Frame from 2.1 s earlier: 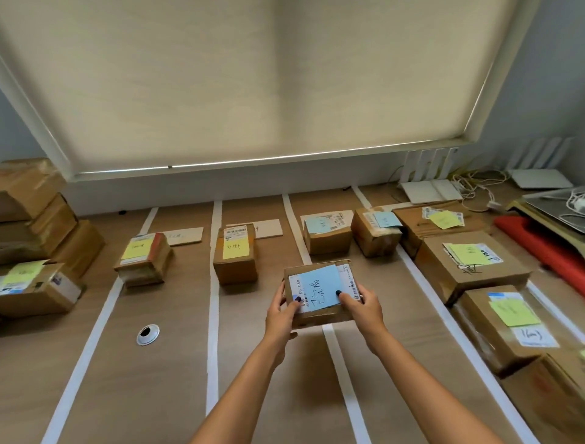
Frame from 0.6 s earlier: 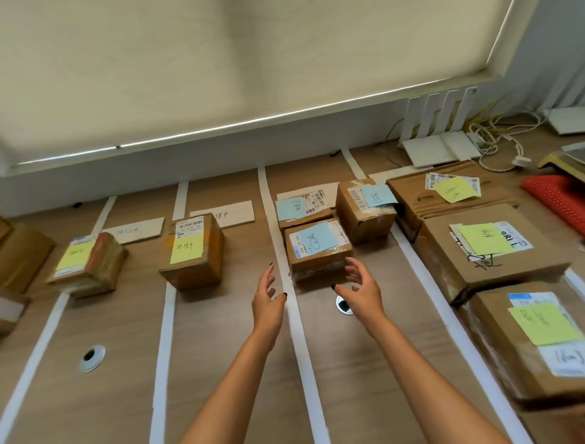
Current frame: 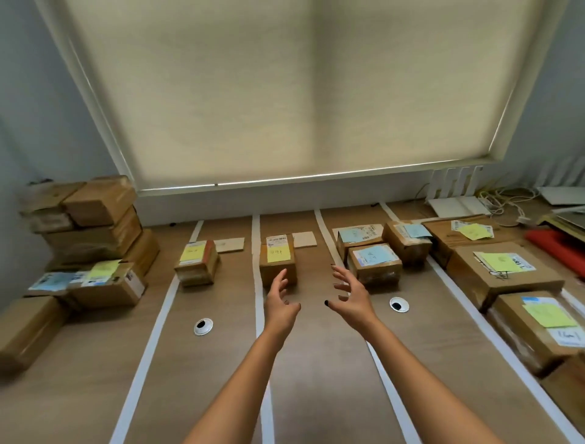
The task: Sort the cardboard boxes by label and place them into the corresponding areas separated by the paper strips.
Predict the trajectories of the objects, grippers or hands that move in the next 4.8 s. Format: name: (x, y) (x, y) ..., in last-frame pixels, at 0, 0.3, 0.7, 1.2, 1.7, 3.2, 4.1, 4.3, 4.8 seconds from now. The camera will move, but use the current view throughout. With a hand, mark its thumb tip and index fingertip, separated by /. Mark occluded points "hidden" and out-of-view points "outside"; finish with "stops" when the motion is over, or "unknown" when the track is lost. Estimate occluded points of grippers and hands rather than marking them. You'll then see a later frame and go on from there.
wide taped cardboard box with yellow note: (108, 284) (108, 284) (108, 284) (108, 284) (108, 284) (123, 291) (255, 295) (270, 294) (297, 293)
left hand: (299, 305)/(286, 270) (212, 328)/(198, 282) (96, 369)/(84, 308) (17, 346)/(16, 297) (9, 318)/(14, 283) (60, 308)/(55, 285) (213, 319)/(204, 290) (234, 315)/(225, 287) (264, 299)/(260, 278)
right hand: (324, 302)/(330, 264) (232, 322)/(245, 277) (121, 354)/(140, 296) (36, 344)/(63, 295) (33, 317)/(59, 283) (85, 312)/(118, 283) (257, 309)/(274, 281) (275, 304)/(290, 280) (302, 294)/(317, 278)

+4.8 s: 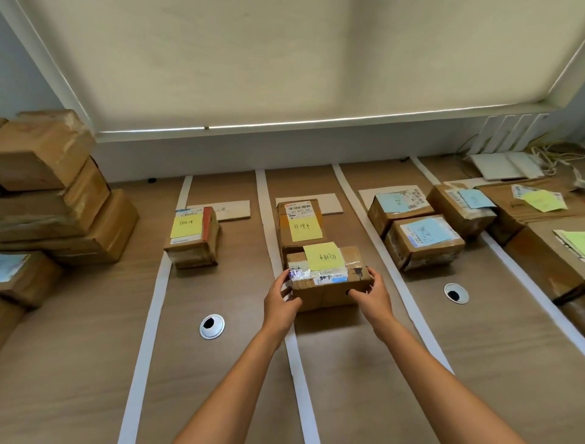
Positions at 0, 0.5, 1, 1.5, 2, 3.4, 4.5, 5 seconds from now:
oblong cardboard box with yellow note and scribbled label: (9, 320) (9, 320) (9, 320) (9, 320) (9, 320) outside (74, 319) (185, 308)
left hand: (299, 301)/(289, 268) (292, 298)/(281, 266) (229, 298)/(210, 254) outside outside outside outside outside/(38, 424)
right hand: (349, 292)/(365, 267) (344, 291)/(366, 262) (304, 286)/(322, 240) (103, 346)/(128, 266) outside outside outside outside/(213, 400)

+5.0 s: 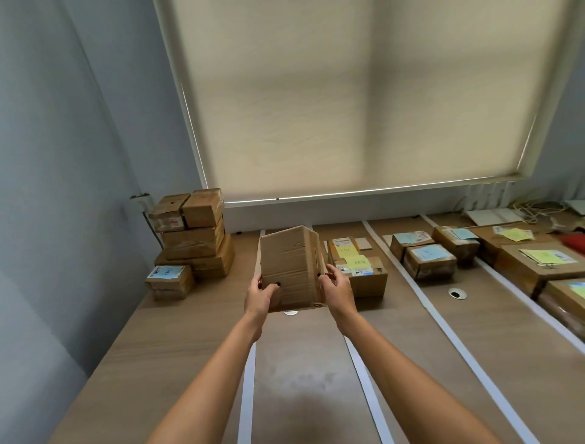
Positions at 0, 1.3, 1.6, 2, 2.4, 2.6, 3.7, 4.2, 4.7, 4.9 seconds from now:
oblong cardboard box with yellow note and scribbled label: (292, 269) (397, 262) (413, 267) (414, 282) (379, 279) (352, 269) (302, 258) stops
left hand: (276, 285)/(267, 273) (384, 262)/(388, 264) (403, 264)/(388, 260) (406, 275)/(389, 268) (365, 272)/(353, 264) (340, 265)/(327, 258) (291, 267)/(289, 256) (284, 259)/(277, 250) (262, 247)/(251, 230) (245, 252)/(230, 230)
right hand: (322, 273)/(326, 264) (417, 263)/(438, 244) (435, 269)/(435, 257) (444, 279)/(439, 269) (406, 275)/(403, 263) (376, 266)/(377, 257) (310, 261)/(317, 254) (311, 258)/(320, 243) (281, 249)/(285, 226) (259, 256)/(262, 230)

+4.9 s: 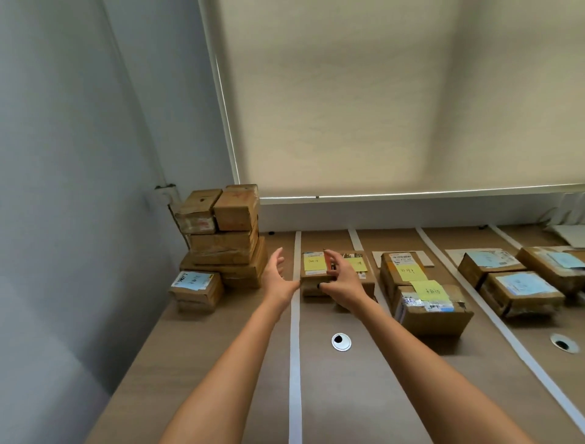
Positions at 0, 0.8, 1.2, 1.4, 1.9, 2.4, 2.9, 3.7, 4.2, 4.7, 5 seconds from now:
small cardboard box with blue note and black-marked label: (197, 290) (197, 290) (197, 290) (195, 289) (196, 301) (212, 336) (290, 368) (376, 377) (458, 373) (447, 360) (438, 353)
left hand: (300, 281)/(280, 249) (171, 317)/(163, 286) (176, 300)/(169, 282) (177, 296)/(169, 285) (168, 312)/(171, 307) (180, 349)/(174, 334) (260, 384)/(254, 363) (356, 385)/(343, 361) (456, 380)/(436, 359) (450, 362)/(433, 345) (438, 353)/(423, 341)
right hand: (319, 287)/(322, 251) (198, 313)/(211, 281) (201, 301)/(219, 287) (202, 297)/(218, 288) (198, 300)/(214, 295) (215, 344)/(231, 327) (310, 389)/(321, 366) (409, 397)/(417, 377) (512, 393)/(511, 374) (490, 370)/(489, 355) (479, 361)/(479, 349)

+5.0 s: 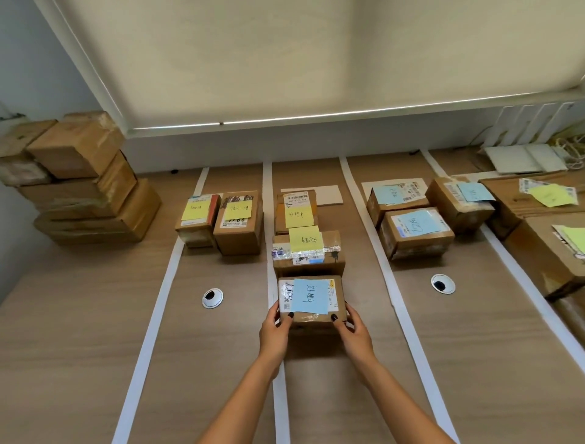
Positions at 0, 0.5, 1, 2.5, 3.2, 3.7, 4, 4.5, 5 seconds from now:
worn cardboard box with red-print sticker and yellow note: (26, 153) (26, 153) (26, 153) (26, 153) (19, 154) outside outside outside outside
left hand: (288, 313)/(281, 299) (277, 317)/(267, 301) (216, 338)/(210, 300) outside (20, 192)/(5, 169) outside outside outside outside
right hand: (334, 318)/(343, 302) (336, 321)/(354, 300) (274, 358)/(292, 309) outside (19, 192)/(37, 162) outside outside outside outside

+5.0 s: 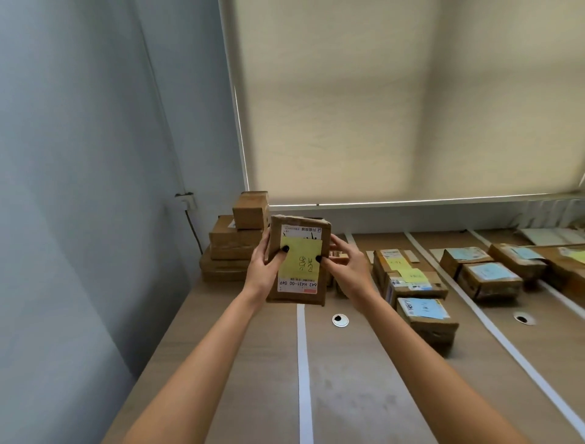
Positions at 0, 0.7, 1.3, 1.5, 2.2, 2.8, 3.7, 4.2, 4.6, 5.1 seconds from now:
worn cardboard box with red-print sticker and yellow note: (298, 260) (403, 319) outside outside outside outside outside outside stops
left hand: (285, 247)/(275, 223) (387, 318)/(376, 300) outside/(567, 331) outside outside outside outside outside outside outside
right hand: (316, 257)/(326, 232) (429, 332)/(437, 300) outside outside outside outside outside outside outside outside

